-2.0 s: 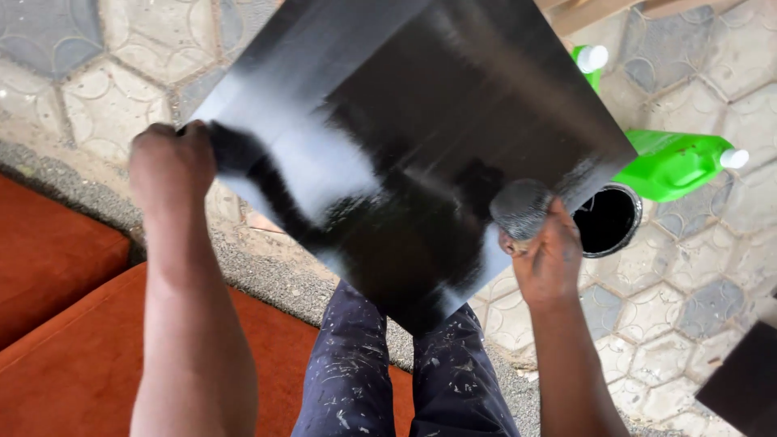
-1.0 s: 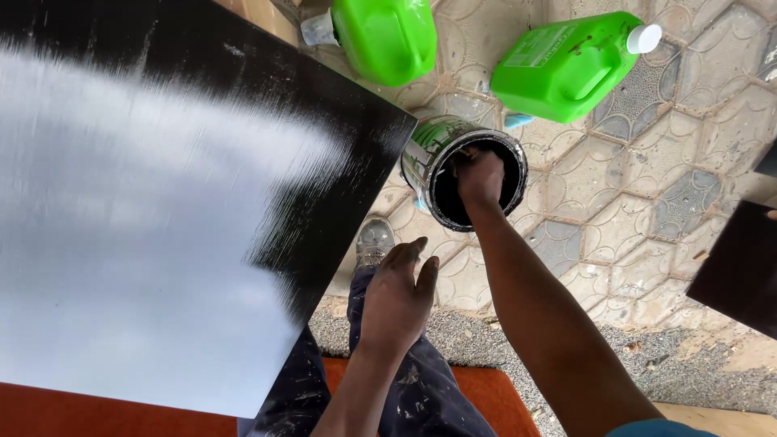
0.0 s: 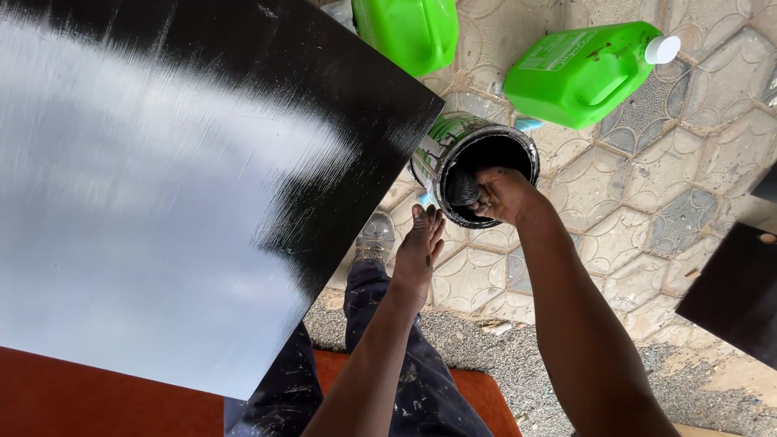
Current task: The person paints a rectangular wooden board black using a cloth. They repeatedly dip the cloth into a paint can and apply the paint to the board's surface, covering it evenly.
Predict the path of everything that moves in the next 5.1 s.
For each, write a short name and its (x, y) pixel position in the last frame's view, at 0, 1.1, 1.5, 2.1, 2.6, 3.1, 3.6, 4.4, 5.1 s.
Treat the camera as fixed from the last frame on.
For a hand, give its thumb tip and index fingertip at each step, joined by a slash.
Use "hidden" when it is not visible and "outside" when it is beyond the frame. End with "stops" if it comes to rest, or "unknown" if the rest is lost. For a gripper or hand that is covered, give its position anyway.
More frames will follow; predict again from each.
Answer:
paint-soaked sponge cloth pad: (463, 187) (369, 208) outside outside outside outside outside outside outside
left hand: (414, 211)/(431, 207) (142, 354)/(179, 360) outside outside outside outside outside outside outside
right hand: (474, 181)/(474, 183) (392, 189)/(367, 174) outside outside outside outside outside outside outside

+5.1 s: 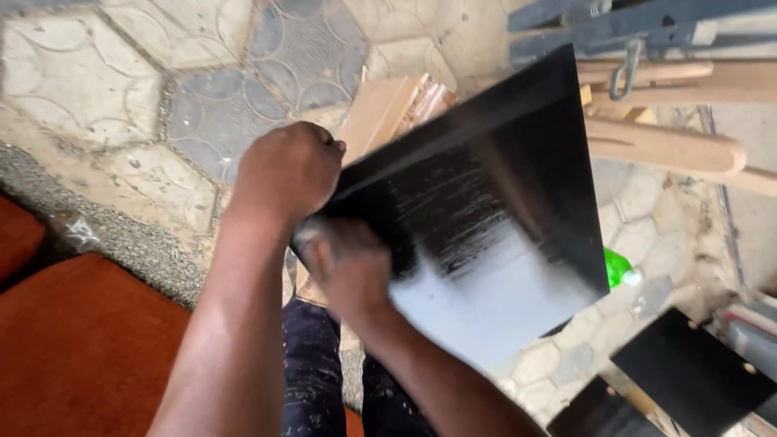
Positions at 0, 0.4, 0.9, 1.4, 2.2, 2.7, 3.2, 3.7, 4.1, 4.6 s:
paint-soaked sponge cloth pad: (316, 237) (427, 177) (611, 54) (245, 251) (551, 58) (156, 236) (537, 353) (592, 361) (544, 314) (526, 290)
left hand: (336, 147)/(330, 162) (340, 109)/(335, 174) (328, 109)/(320, 168) (221, 105)/(261, 161) (218, 160)/(235, 175) (92, 310)/(84, 276) (534, 420)/(526, 427) (605, 431)/(590, 412) (580, 412)/(556, 381) (569, 410)/(541, 377)
right hand: (328, 233)/(334, 231) (454, 169)/(443, 169) (605, 54)/(613, 45) (254, 252)/(253, 252) (525, 48)/(537, 34) (136, 275)/(178, 246) (551, 354)/(542, 324) (600, 363)/(596, 353) (546, 312)/(549, 303) (525, 290)/(525, 288)

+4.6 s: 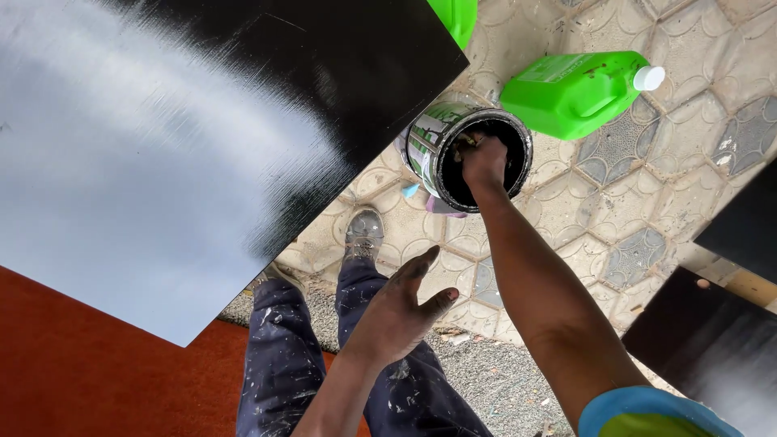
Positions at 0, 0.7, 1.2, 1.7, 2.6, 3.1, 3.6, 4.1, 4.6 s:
paint-soaked sponge cloth pad: (467, 144) (477, 174) (470, 185) (477, 174) (491, 188) (488, 178) (471, 142) (469, 158) (466, 162)
left hand: (459, 286)/(437, 248) (441, 229)/(430, 211) (438, 212)/(430, 190) (440, 214)/(434, 194) (446, 214)/(442, 199) (443, 214)/(439, 198) (436, 217)/(432, 196) (438, 217)/(434, 190) (436, 214)/(429, 181)
right hand: (463, 144)/(467, 142) (482, 167)/(477, 159) (469, 170)/(460, 162) (477, 172)/(483, 164) (495, 179)/(489, 182) (486, 173)/(489, 167) (474, 141)/(474, 143) (473, 137)/(471, 151) (468, 147)/(469, 154)

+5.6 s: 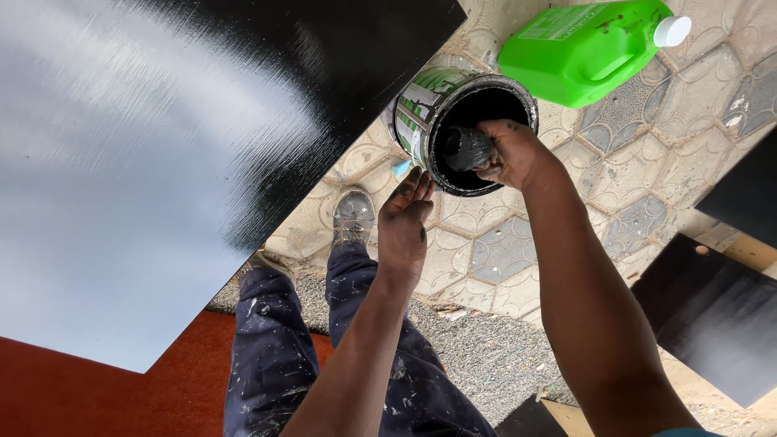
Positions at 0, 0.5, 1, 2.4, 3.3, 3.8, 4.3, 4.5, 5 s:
paint-soaked sponge cloth pad: (467, 148) (457, 152) (451, 197) (394, 80) (427, 56) (68, 374) (108, 314) (125, 288) (436, 226)
left hand: (427, 203)/(419, 167) (432, 205)/(421, 168) (392, 249)/(397, 222) outside/(0, 355) outside outside outside outside outside/(151, 368)
right hand: (472, 134)/(480, 141) (457, 129)/(460, 144) (463, 194)/(433, 167) (387, 88)/(399, 61) (407, 70)/(430, 49) (105, 371)/(72, 384) unknown

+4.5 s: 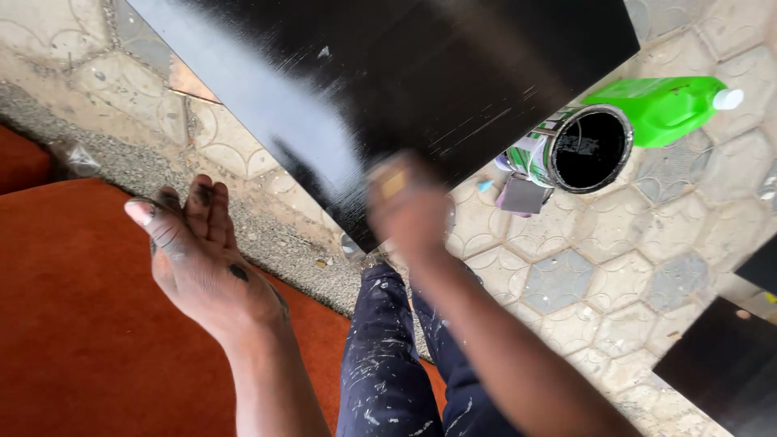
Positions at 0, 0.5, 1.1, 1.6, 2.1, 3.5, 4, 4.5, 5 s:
paint-soaked sponge cloth pad: (388, 182) (582, 183) (561, 148) (553, 151) (563, 171) (570, 174) (566, 160) (585, 162) (540, 123)
left hand: (141, 213)/(183, 186) (441, 210)/(471, 192) (568, 191)/(565, 192) (547, 186)/(536, 187) (536, 177)/(530, 182) (523, 173)/(526, 177) (526, 170)/(529, 177) (534, 174)/(537, 180) (421, 209)/(440, 211)
right hand: (382, 173)/(392, 171) (577, 194)/(589, 171) (565, 147)/(567, 143) (554, 147)/(555, 154) (571, 163)/(567, 156) (567, 156)/(564, 158) (570, 164)/(575, 153) (587, 147)/(582, 145) (555, 116)/(549, 100)

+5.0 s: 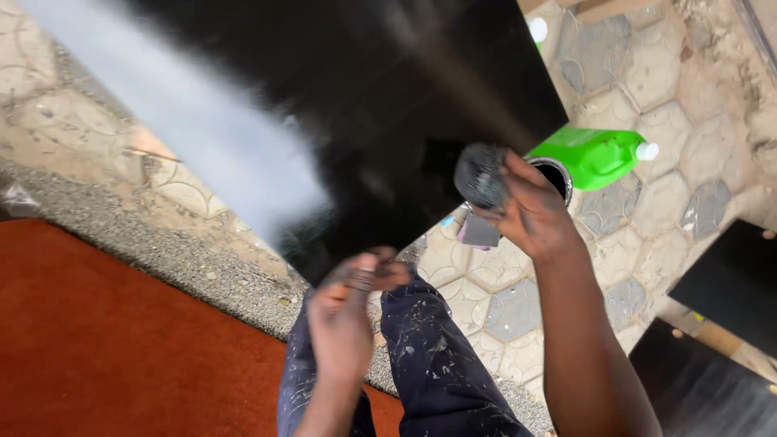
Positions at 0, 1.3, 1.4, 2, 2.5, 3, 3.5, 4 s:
paint-soaked sponge cloth pad: (482, 177) (599, 47) (579, 57) (456, 145) (269, 252) (531, 69) (452, 102) (237, 222)
left hand: (373, 262)/(392, 263) (169, 212)/(229, 216) (150, 225)/(208, 220) (121, 185)/(196, 200) (88, 170)/(161, 176) (93, 201)/(156, 191) (89, 191)/(129, 177) (54, 218)/(89, 176)
right hand: (495, 171)/(489, 158) (587, 43)/(591, 33) (576, 60)/(581, 48) (451, 137)/(461, 128) (291, 257)/(289, 253) (526, 63)/(536, 50) (441, 104)/(453, 88) (245, 222)/(239, 224)

